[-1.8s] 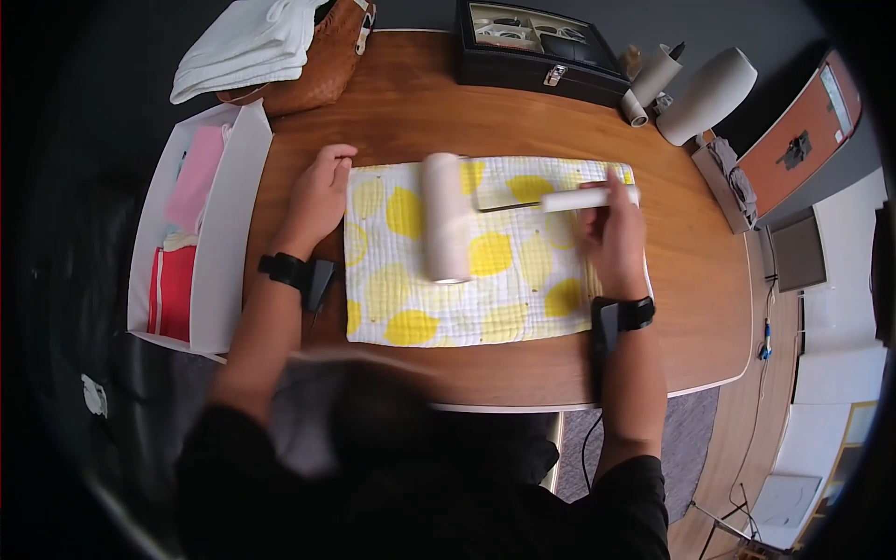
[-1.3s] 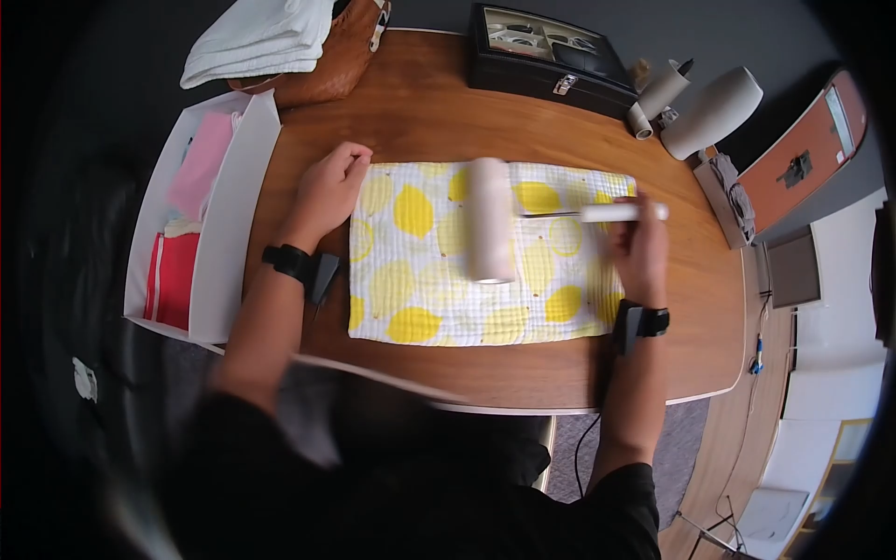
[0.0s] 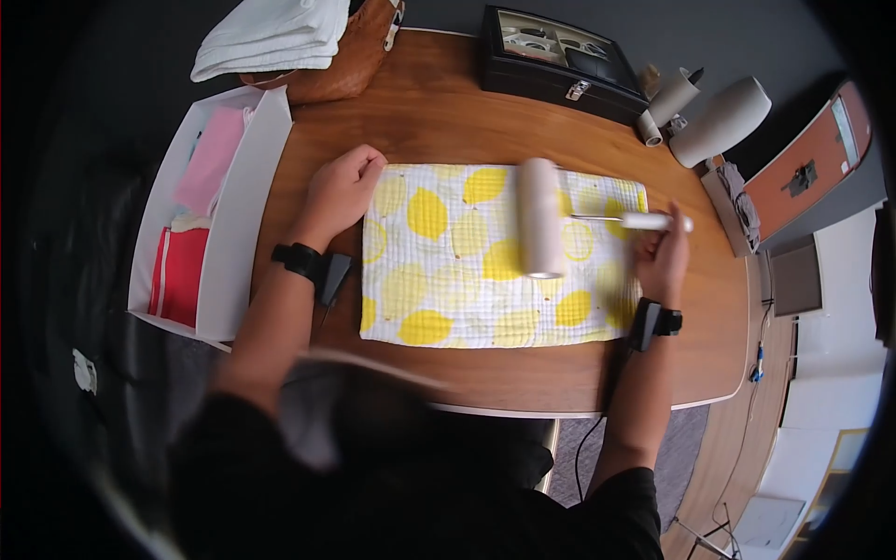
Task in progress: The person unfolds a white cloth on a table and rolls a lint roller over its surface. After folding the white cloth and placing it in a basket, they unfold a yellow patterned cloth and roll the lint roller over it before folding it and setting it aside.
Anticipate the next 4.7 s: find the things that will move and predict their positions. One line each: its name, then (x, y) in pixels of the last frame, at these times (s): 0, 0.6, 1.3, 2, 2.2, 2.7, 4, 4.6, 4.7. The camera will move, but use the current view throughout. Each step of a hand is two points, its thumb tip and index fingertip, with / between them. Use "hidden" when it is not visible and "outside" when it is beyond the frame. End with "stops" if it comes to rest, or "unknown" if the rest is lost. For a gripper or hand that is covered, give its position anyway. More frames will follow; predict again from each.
white lint roller: (542, 218) (402, 204) (474, 207) (579, 204) (486, 198) (498, 196) (467, 185) (601, 198) (538, 177)
yellow lemon-patterned cloth: (505, 256) (505, 258) (505, 256) (501, 254) (501, 256) (523, 247) (514, 241) stops
right hand: (673, 203)/(660, 220) (575, 196)/(547, 212) (624, 184)/(608, 210) (690, 184)/(673, 195) (633, 165)/(612, 181) (629, 158)/(612, 179) (613, 151)/(607, 169) (713, 206)/(701, 220) (672, 184)/(661, 198)

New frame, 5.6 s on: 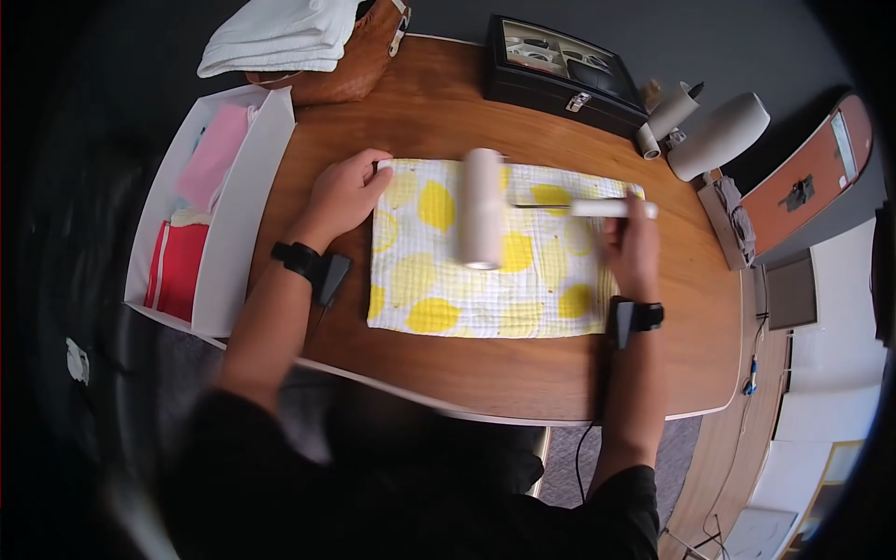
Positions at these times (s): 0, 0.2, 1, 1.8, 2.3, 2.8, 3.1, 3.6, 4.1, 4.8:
white lint roller: (483, 209) (412, 214) (399, 212) (438, 197) (521, 203) (519, 208) (556, 217) (523, 221) (488, 200) (520, 213)
right hand: (630, 190)/(619, 214) (577, 182)/(565, 217) (568, 179)/(544, 215) (600, 179)/(582, 219) (654, 193)/(641, 220) (656, 196)/(641, 213) (674, 204)/(664, 224) (659, 198)/(644, 211) (635, 188)/(623, 213) (656, 196)/(642, 215)

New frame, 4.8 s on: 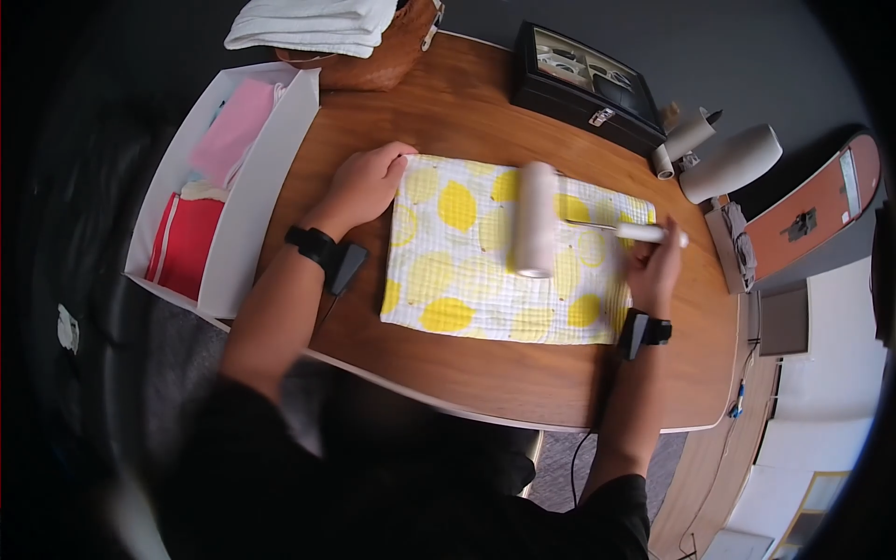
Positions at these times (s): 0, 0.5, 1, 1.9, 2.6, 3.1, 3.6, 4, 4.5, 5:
white lint roller: (538, 220) (577, 240) (434, 219) (568, 231) (576, 232) (547, 227) (506, 219) (572, 227) (557, 225) (522, 219)
right hand: (670, 216)/(655, 233) (695, 230)/(678, 243) (606, 205)/(579, 219) (677, 230)/(672, 241) (682, 233)/(674, 241) (673, 218)/(663, 225) (651, 210)/(632, 218) (687, 229)/(673, 228) (679, 227)/(666, 231) (663, 210)/(642, 221)

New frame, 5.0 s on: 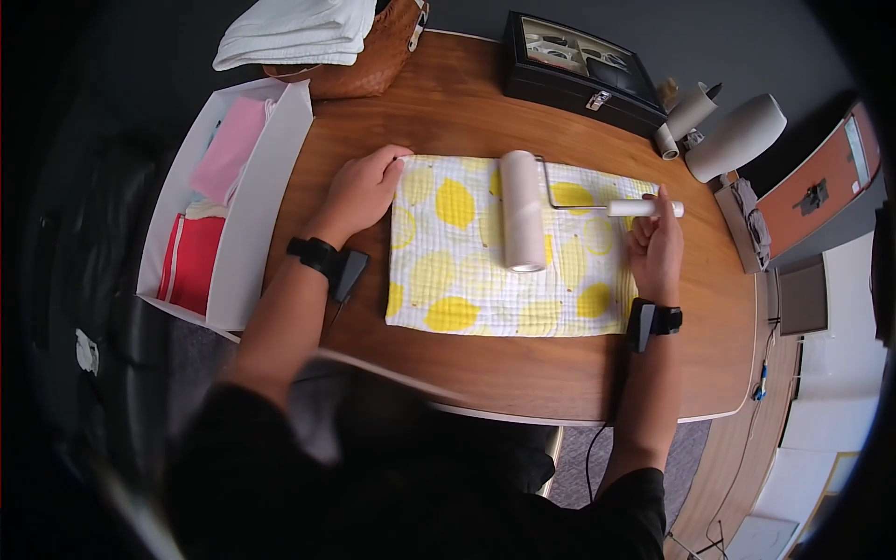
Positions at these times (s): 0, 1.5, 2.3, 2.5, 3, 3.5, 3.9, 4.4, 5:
white lint roller: (524, 211) (667, 239) (638, 219) (574, 237) (515, 256) (425, 286) (573, 261) (483, 273) (649, 265)
right hand: (667, 190)/(646, 204) (750, 262)/(735, 265) (729, 241)/(718, 245) (704, 214)/(691, 212) (658, 203)/(647, 207) (584, 214)/(572, 223) (707, 222)/(701, 219) (642, 217)/(626, 227) (745, 254)/(741, 260)

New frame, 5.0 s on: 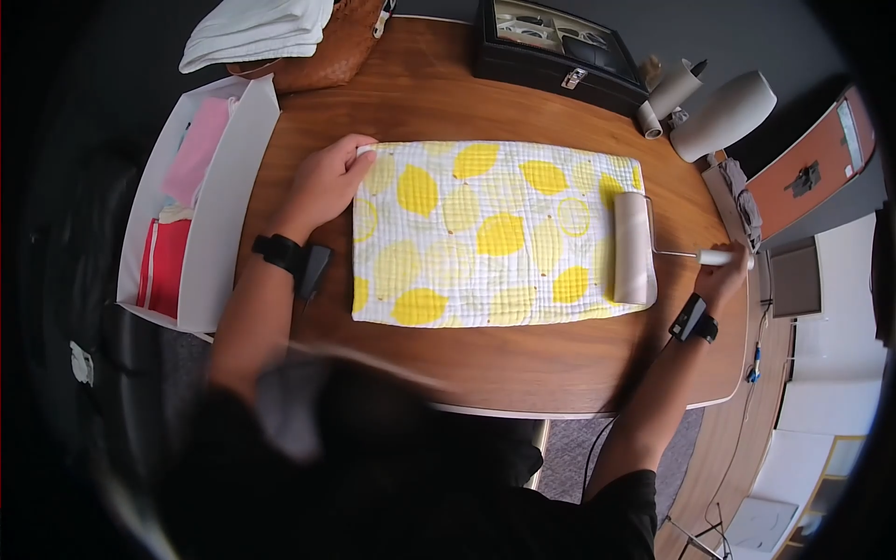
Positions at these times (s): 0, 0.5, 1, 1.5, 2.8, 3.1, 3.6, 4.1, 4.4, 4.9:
white lint roller: (633, 248) (409, 284) (640, 268) (472, 295) (598, 242) (542, 238) (487, 245) (367, 270) (474, 251) (433, 267)
right hand: (736, 236)/(731, 243) (587, 210)/(566, 221) (739, 255)/(737, 272) (629, 210)/(608, 229) (714, 225)/(705, 229) (678, 205)/(666, 217) (642, 194)/(626, 208) (543, 206)/(519, 229) (622, 198)/(604, 217) (598, 211)/(584, 218)

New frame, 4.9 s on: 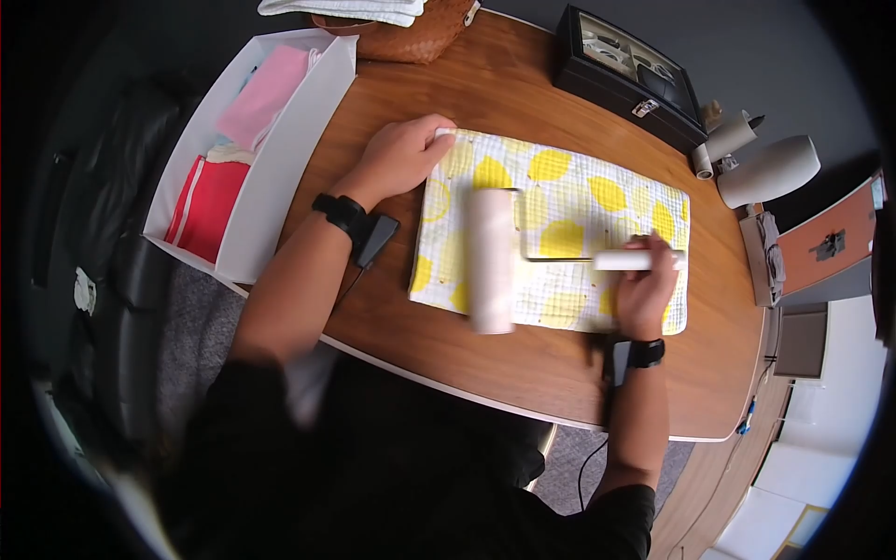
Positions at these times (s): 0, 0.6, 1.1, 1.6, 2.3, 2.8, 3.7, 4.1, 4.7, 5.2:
white lint roller: (491, 260) (481, 265) (480, 263) (591, 260) (535, 260) (553, 229) (570, 232) (565, 230) (518, 226) (509, 226)
right hand: (655, 238)/(641, 242) (654, 233)/(637, 244) (645, 230)/(628, 247) (714, 241)/(697, 250) (689, 230)/(662, 238) (702, 234)/(672, 225) (724, 244)/(694, 224) (721, 240)/(688, 221) (698, 236)/(664, 222) (679, 229)/(647, 224)

